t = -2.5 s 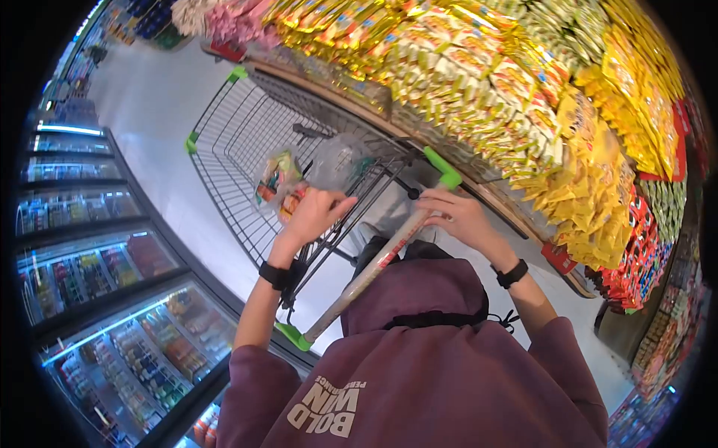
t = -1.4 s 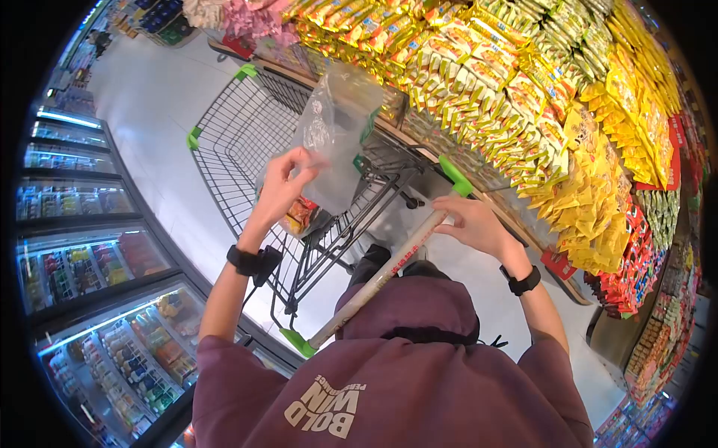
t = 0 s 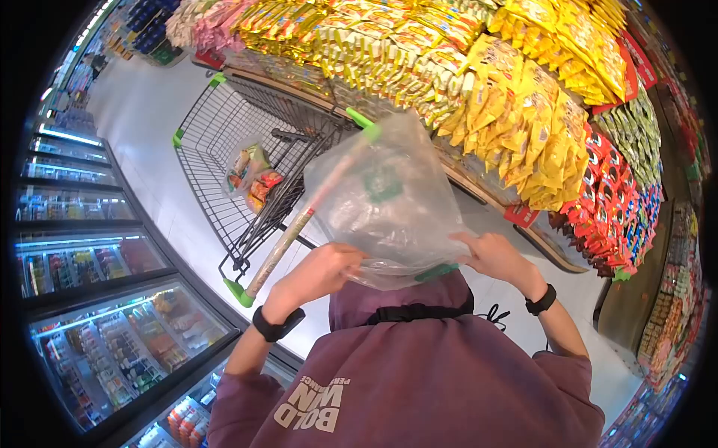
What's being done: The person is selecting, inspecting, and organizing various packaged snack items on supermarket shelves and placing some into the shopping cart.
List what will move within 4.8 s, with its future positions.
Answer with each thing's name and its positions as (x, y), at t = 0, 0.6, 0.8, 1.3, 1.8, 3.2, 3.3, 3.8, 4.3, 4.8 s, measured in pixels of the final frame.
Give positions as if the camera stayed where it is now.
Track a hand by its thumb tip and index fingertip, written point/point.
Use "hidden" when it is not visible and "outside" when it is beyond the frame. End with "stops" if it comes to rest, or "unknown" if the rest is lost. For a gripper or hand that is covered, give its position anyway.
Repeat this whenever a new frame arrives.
clear plastic bag with green logo: (387, 202) (421, 240) (442, 233) (455, 236) (440, 233) (426, 241) (436, 229) (457, 181) (478, 178) (464, 186)
left hand: (346, 271)/(343, 269) (361, 265)/(363, 262) (389, 223)/(388, 223) (404, 240)/(394, 235) (373, 255)/(373, 255) (364, 244)/(364, 246) (371, 213)/(375, 194) (399, 178)/(403, 160) (390, 202)/(392, 184) (408, 197)/(409, 174)
right hand: (466, 260)/(459, 243) (465, 274)/(466, 272) (492, 240)/(499, 238) (494, 255)/(502, 249) (475, 273)/(476, 270) (487, 258)/(493, 256) (499, 239)/(507, 238) (540, 180)/(538, 154) (561, 192)/(556, 181) (498, 213)/(496, 191)

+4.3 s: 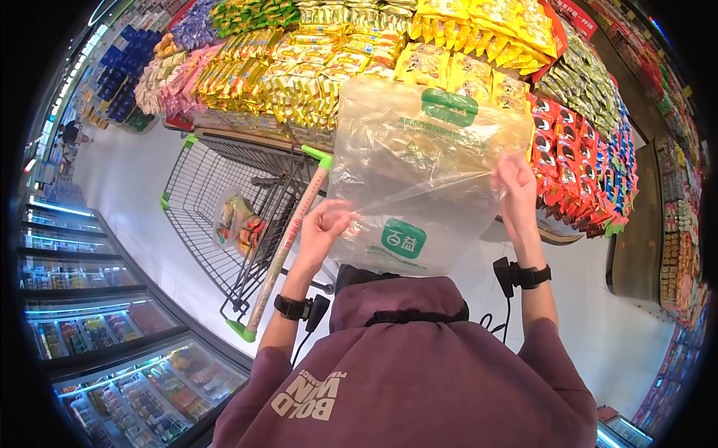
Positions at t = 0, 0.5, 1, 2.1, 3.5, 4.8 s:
clear plastic bag with green logo: (421, 177) (408, 188) (403, 189) (393, 233) (404, 240) (400, 226)
left hand: (350, 219)/(348, 203) (360, 210)/(359, 191) (328, 218)/(285, 158) (303, 167)/(319, 164) (379, 215)/(387, 196) (372, 224)/(382, 218)
right hand: (503, 165)/(497, 156) (443, 203)/(439, 183) (487, 214)/(523, 148) (413, 246)/(411, 223) (413, 253)/(404, 230) (433, 220)/(427, 216)

